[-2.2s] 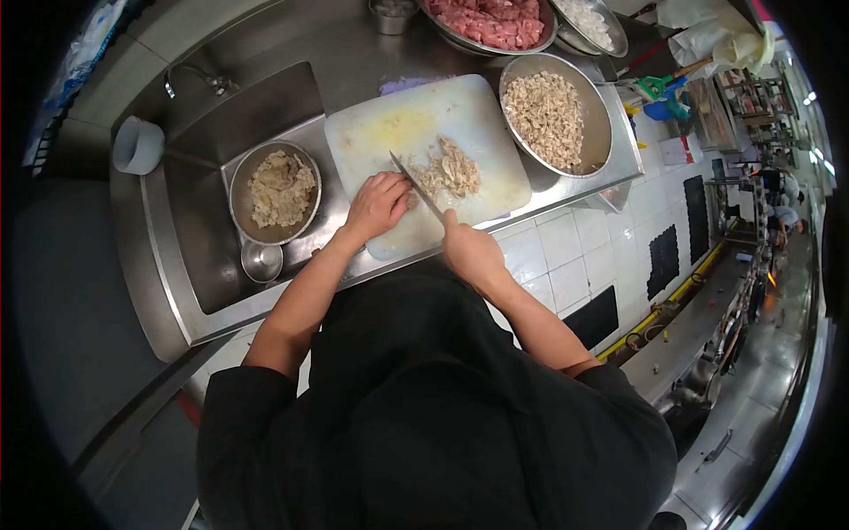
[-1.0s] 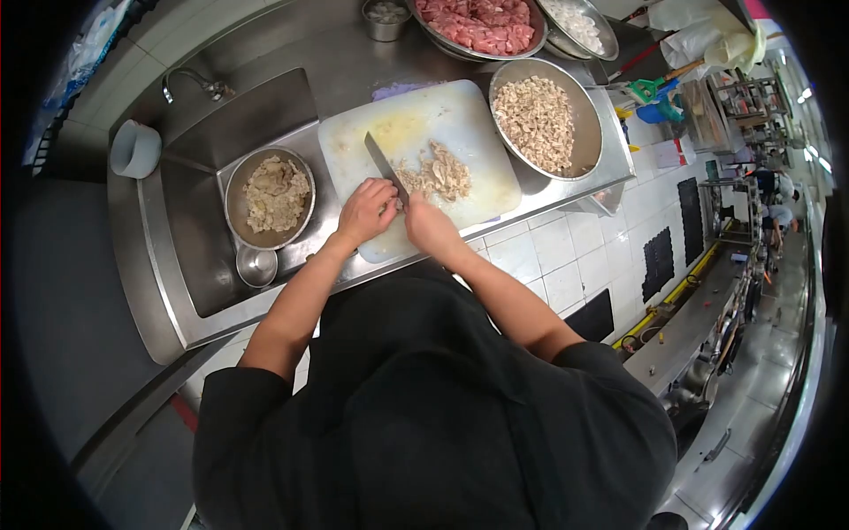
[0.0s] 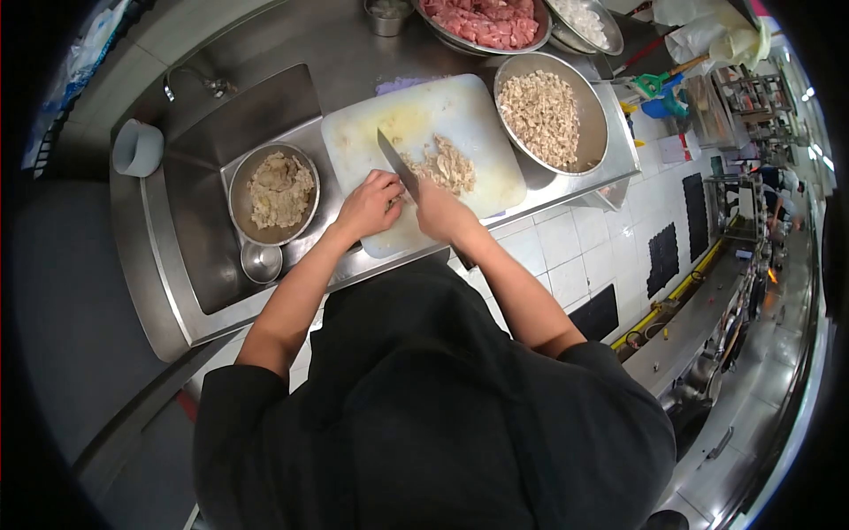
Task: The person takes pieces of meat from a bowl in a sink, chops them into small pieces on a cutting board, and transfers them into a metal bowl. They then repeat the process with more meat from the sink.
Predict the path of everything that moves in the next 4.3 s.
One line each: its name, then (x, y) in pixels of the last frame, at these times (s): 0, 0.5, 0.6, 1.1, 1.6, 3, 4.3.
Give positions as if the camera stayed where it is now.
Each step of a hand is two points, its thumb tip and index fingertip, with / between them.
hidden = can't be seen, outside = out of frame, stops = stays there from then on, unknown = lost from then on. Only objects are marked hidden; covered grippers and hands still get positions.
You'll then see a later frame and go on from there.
steel cleaver: (402, 168) (394, 158) (395, 161) (405, 159) (384, 173) (370, 167) (368, 162)
small piece of cooked meat: (399, 197) (397, 198) (395, 198) (392, 201) (388, 198) (378, 201) (377, 191)
left hand: (399, 201)/(400, 190) (394, 204)/(398, 194) (391, 206)/(397, 196) (385, 201)/(388, 195) (382, 203)/(386, 194) (377, 210)/(378, 200) (370, 201)/(377, 196)
right hand: (422, 204)/(422, 189) (413, 201)/(416, 190) (413, 196)/(415, 183) (431, 200)/(434, 191) (414, 209)/(414, 196) (386, 206)/(395, 196) (398, 204)/(398, 190)

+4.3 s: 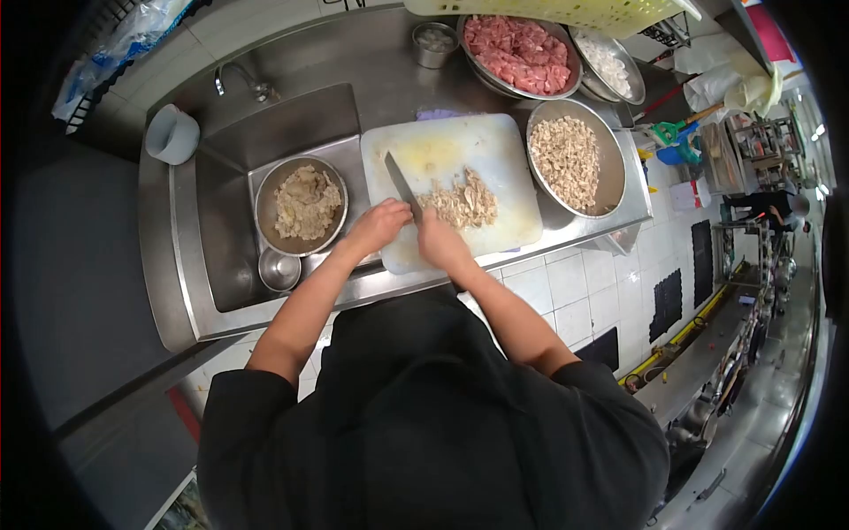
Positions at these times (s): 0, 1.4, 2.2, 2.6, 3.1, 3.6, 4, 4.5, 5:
steel cleaver: (403, 187) (454, 184) (459, 186) (458, 181) (466, 192) (472, 194) (465, 200) (466, 199) (453, 189)
handful of cooked meat: hidden (293, 221) (293, 226) (284, 200) (444, 206) (459, 220) stops
left hand: (402, 225)/(409, 220) (313, 223)/(292, 211) (295, 228)/(293, 223) (294, 205)/(293, 201) (430, 205)/(421, 192) (454, 227)/(457, 203) (456, 232)/(461, 218) (452, 226)/(456, 217) (451, 226)/(456, 218)
right hand: (428, 231)/(429, 218) (453, 208)/(463, 209) (456, 214)/(468, 214) (460, 216)/(468, 215) (478, 227)/(484, 224) (485, 231)/(489, 228) (484, 246)/(486, 237) (485, 235)/(485, 227) (468, 237)/(470, 224)

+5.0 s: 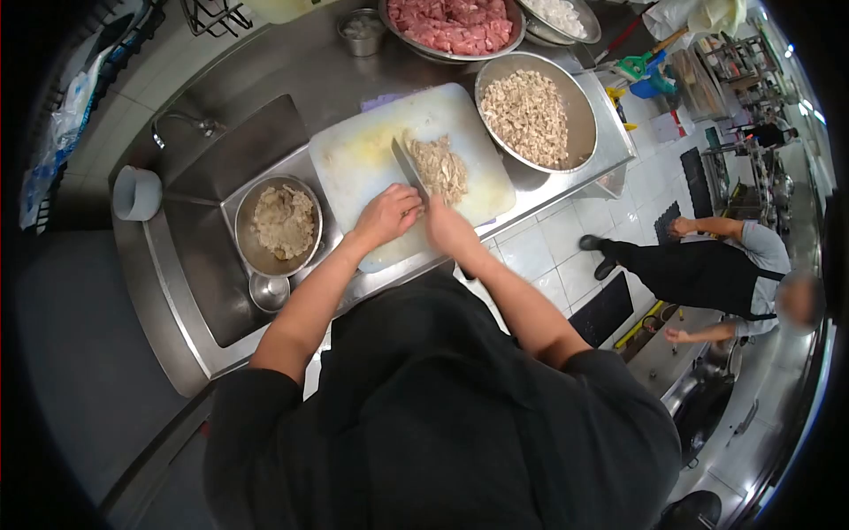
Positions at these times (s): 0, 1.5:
right hand: (437, 220)/(437, 206) (420, 209)/(423, 198)

